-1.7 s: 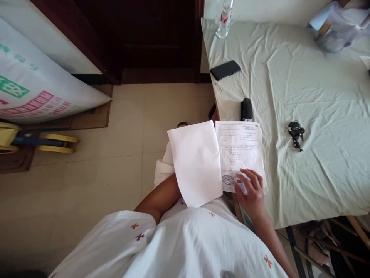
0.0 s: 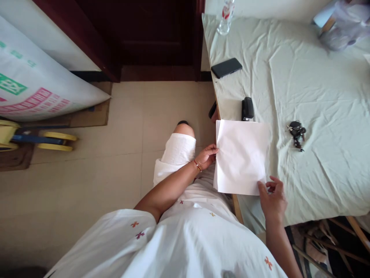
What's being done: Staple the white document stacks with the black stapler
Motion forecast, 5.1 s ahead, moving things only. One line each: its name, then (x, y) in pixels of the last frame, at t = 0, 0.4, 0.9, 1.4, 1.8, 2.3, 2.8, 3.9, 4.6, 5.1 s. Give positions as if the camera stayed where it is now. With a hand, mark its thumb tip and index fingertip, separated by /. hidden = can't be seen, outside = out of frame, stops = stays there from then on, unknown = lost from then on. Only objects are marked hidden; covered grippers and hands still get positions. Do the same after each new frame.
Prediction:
stack of white printed documents: (239, 158) (239, 158) (240, 159) (247, 163) (247, 159) stops
blank white paper sheet: (242, 158) (240, 158) (244, 159) (250, 163) (249, 158) stops
left hand: (220, 150)/(216, 151) (219, 151)/(216, 151) (224, 144)/(223, 144) (235, 134)/(232, 136) (239, 131)/(231, 134) (236, 123)/(231, 131) (237, 123)/(237, 122) (241, 128)/(239, 130) (239, 125)/(233, 129) (237, 125)/(238, 128)
right hand: (261, 181)/(269, 178) (258, 157)/(261, 153) (259, 138)/(260, 139) (268, 136)/(272, 131) (250, 128)/(247, 123) (249, 129)/(246, 126) (248, 129)/(247, 124) (248, 130)/(247, 126) (247, 128)/(245, 128) (249, 126)/(246, 125)

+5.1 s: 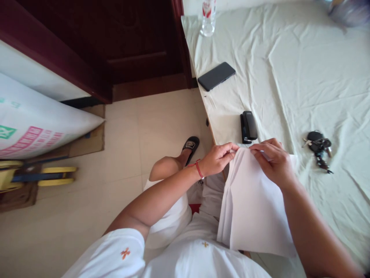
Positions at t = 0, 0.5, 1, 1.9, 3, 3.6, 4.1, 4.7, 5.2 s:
left hand: (238, 154)/(240, 154) (235, 151)/(240, 136) stops
right hand: (253, 152)/(249, 151) (251, 149)/(246, 149) (252, 149)/(247, 149) (245, 152)/(243, 149) (241, 153)/(240, 152) (244, 152)/(244, 152) (244, 149)/(243, 150) stops

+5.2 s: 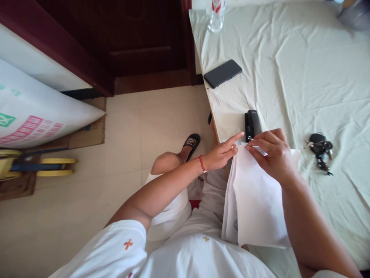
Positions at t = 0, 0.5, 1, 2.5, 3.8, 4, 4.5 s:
stack of white printed documents: (257, 195) (256, 195) (258, 197) (276, 206) (271, 185) (271, 185) (271, 182)
blank white paper sheet: (264, 196) (263, 196) (265, 198) (278, 206) (274, 186) (273, 186) (273, 182)
right hand: (248, 146)/(246, 147) (246, 145)/(244, 146) (249, 149)/(247, 151) (267, 149)/(262, 155) (260, 135)/(256, 141) stops

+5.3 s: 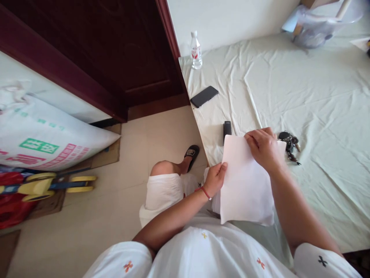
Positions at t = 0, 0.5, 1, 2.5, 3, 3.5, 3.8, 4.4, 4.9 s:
stack of white printed documents: (246, 181) (240, 171) (241, 163) (235, 162) (233, 163) (233, 164) (233, 165) (233, 163) (233, 162)
blank white paper sheet: (248, 181) (240, 171) (242, 163) (292, 142) (278, 153) (245, 165) (244, 166) (271, 149) (300, 175)
printed white paper sheet: hidden hidden hidden (236, 162) (235, 163) (236, 163) (240, 164) (252, 154) (324, 176)
left hand: (227, 162)/(222, 175) (215, 161)/(217, 169) (221, 160)/(222, 162) (218, 157)/(219, 157) (220, 159)/(219, 157) (220, 160)/(219, 157) (220, 160)/(218, 157) (212, 154)/(218, 156) (213, 154)/(218, 157)
right hand: (247, 136)/(245, 139) (265, 165)/(259, 160) unknown

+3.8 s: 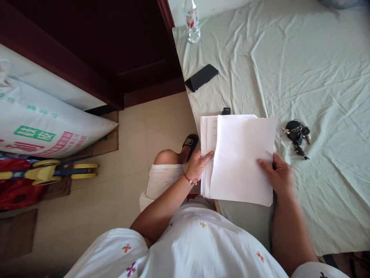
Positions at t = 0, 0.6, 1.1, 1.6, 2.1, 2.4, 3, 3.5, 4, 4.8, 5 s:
blank white paper sheet: (243, 159) (276, 141) (307, 172) (353, 216) (345, 222) (350, 228) (308, 142) (252, 152) (246, 157) (252, 155) (250, 154)
printed white paper sheet: (239, 157) (253, 146) (336, 173) (325, 165) (323, 165) (326, 168) (281, 148) (243, 156) stops
left hand: (215, 152)/(215, 148) (207, 146)/(214, 147) (208, 146)/(214, 148) (209, 145)/(214, 148) (212, 152)/(213, 149) (215, 153)/(215, 150) (216, 152)/(215, 149) (205, 150)/(205, 153) unknown
right hand: (258, 160)/(261, 158) (281, 157)/(282, 157) (298, 156)/(294, 158) (300, 158)/(296, 156) (298, 156)/(295, 156) (298, 156)/(295, 156) (288, 160)/(289, 160) (266, 158)/(267, 157) (259, 158)/(261, 161) (264, 159)/(266, 164) (261, 159)/(263, 161)

